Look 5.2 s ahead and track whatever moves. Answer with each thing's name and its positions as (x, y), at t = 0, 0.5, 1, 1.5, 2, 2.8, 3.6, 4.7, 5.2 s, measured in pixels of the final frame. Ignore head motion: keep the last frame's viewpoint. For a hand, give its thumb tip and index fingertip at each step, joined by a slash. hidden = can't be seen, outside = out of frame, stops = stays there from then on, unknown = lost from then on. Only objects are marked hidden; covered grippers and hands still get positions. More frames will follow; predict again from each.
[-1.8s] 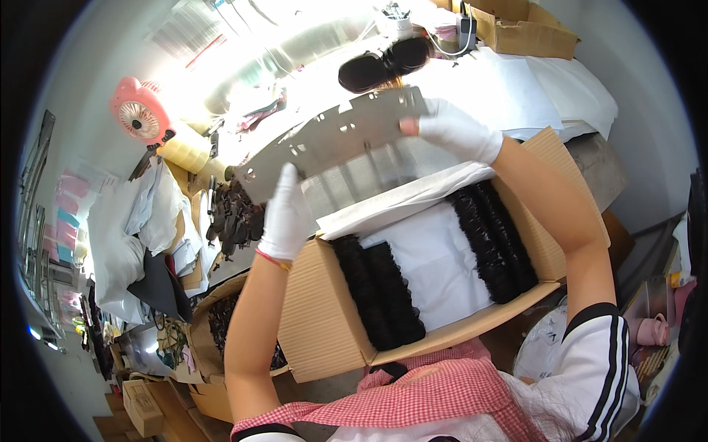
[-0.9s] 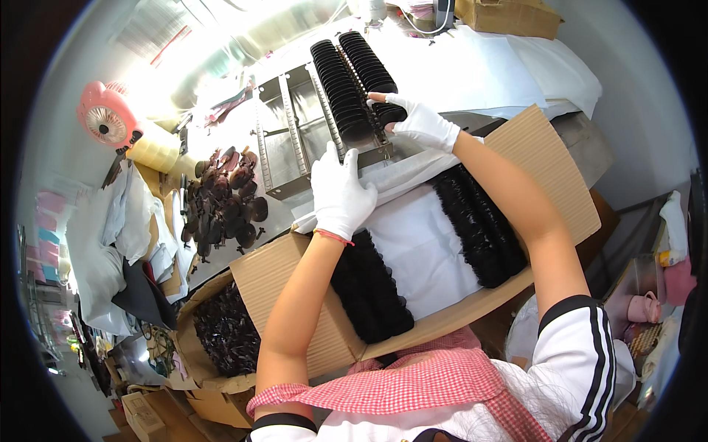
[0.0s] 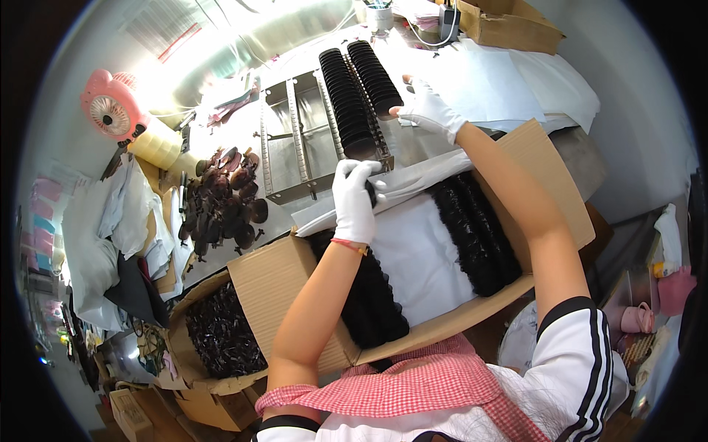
stack of dark sunglass lenses: (371, 192) (366, 167) (381, 180) (372, 168) (370, 171) (370, 172) (345, 159) (367, 214) (396, 199)
left hand: (367, 165)/(367, 165) (373, 166)/(375, 163) (361, 145)/(375, 145) (380, 172)/(377, 162) (353, 145)/(360, 139) (381, 175)/(379, 164) (337, 132)/(337, 131) (355, 203)/(351, 187) (370, 188)/(383, 171)
right hand: (391, 109)/(398, 80) (377, 117)/(362, 100) (379, 166)/(368, 131) (368, 98)/(353, 80) (374, 105)/(356, 85) (354, 79)/(346, 67) (352, 96)/(338, 83) (356, 72)/(358, 76) (388, 211)/(377, 183)

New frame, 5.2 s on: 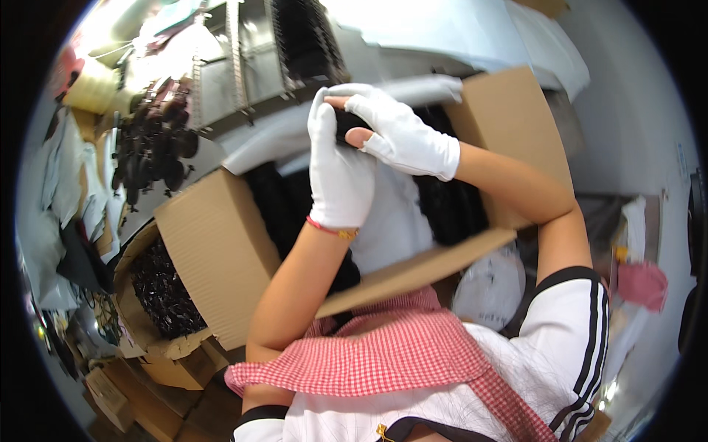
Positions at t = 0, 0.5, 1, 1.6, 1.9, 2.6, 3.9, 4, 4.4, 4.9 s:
stack of dark sunglass lenses: (351, 125) (409, 235) (419, 240) stops
stack of dark sunglass lenses: (303, 39) (303, 39) (303, 39) (287, 19) (287, 15) (282, 11) (173, 245) (189, 245) (262, 161) (293, 93)
left hand: (319, 109)/(337, 90) (395, 253)/(400, 221) (403, 250)/(398, 232) (308, 62)/(278, 36) (317, 62)/(287, 51) (275, 59)/(269, 45) (153, 280)/(142, 266) (166, 265)/(159, 249) (221, 209)/(221, 199) (312, 37)/(287, 23)
right hand: (340, 139)/(329, 105) (420, 242)/(410, 217) (434, 247)/(429, 228) (287, 144)/(275, 95) (284, 159)/(281, 94) (294, 134)/(288, 96) (173, 297)/(102, 253) (193, 290)/(118, 262) (235, 198)/(205, 169) (291, 103)/(282, 88)

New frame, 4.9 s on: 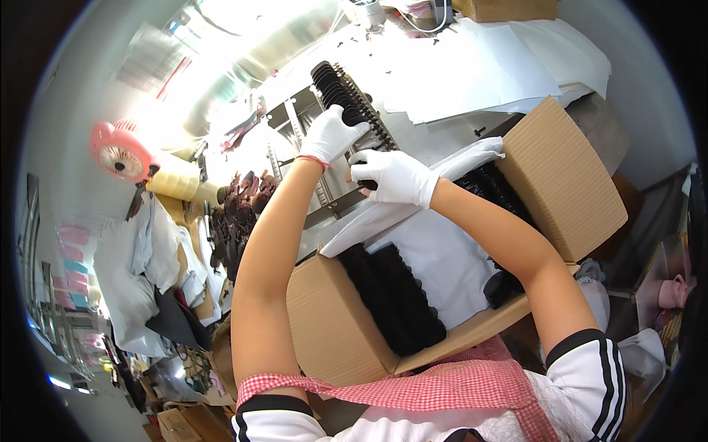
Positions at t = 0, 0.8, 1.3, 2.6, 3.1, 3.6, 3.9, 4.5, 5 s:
stack of dark sunglass lenses: (365, 177) (343, 169) (347, 170) (343, 157) (348, 143) (370, 264) (425, 308) (390, 240) hidden
left hand: (367, 128)/(342, 117) (333, 164)/(344, 172) (350, 109)/(330, 99) (323, 87)/(317, 64) (311, 97)/(305, 89) (385, 250)/(360, 230) (440, 325)/(431, 291) (398, 274)/(384, 241) (408, 252)/(379, 228)
right hand: (365, 192)/(354, 181) (337, 188)/(324, 145) (345, 189)/(332, 161) (343, 168)/(338, 155) (341, 150)/(347, 117) (370, 284)/(350, 236) (435, 317)/(418, 301) (403, 239)/(385, 224) (374, 194)/(365, 176)

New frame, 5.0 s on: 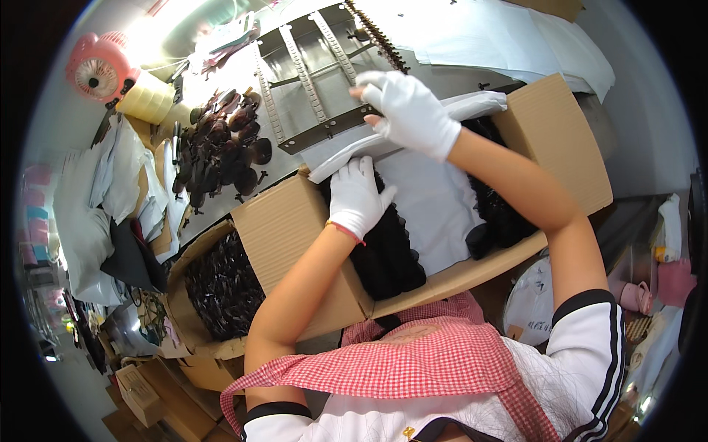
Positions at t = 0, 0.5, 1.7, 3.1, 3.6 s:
slotted metal rack: (326, 75) (314, 51) (180, 271) (479, 401) outside
left hand: (392, 189)/(364, 160) (359, 169)/(344, 157) (171, 301)/(137, 271) (458, 379)/(516, 401) (471, 328)/(504, 331)
right hand: (371, 119)/(365, 97) (345, 75)/(356, 55) (401, 5)/(393, 20) (458, 411)/(482, 408) outside

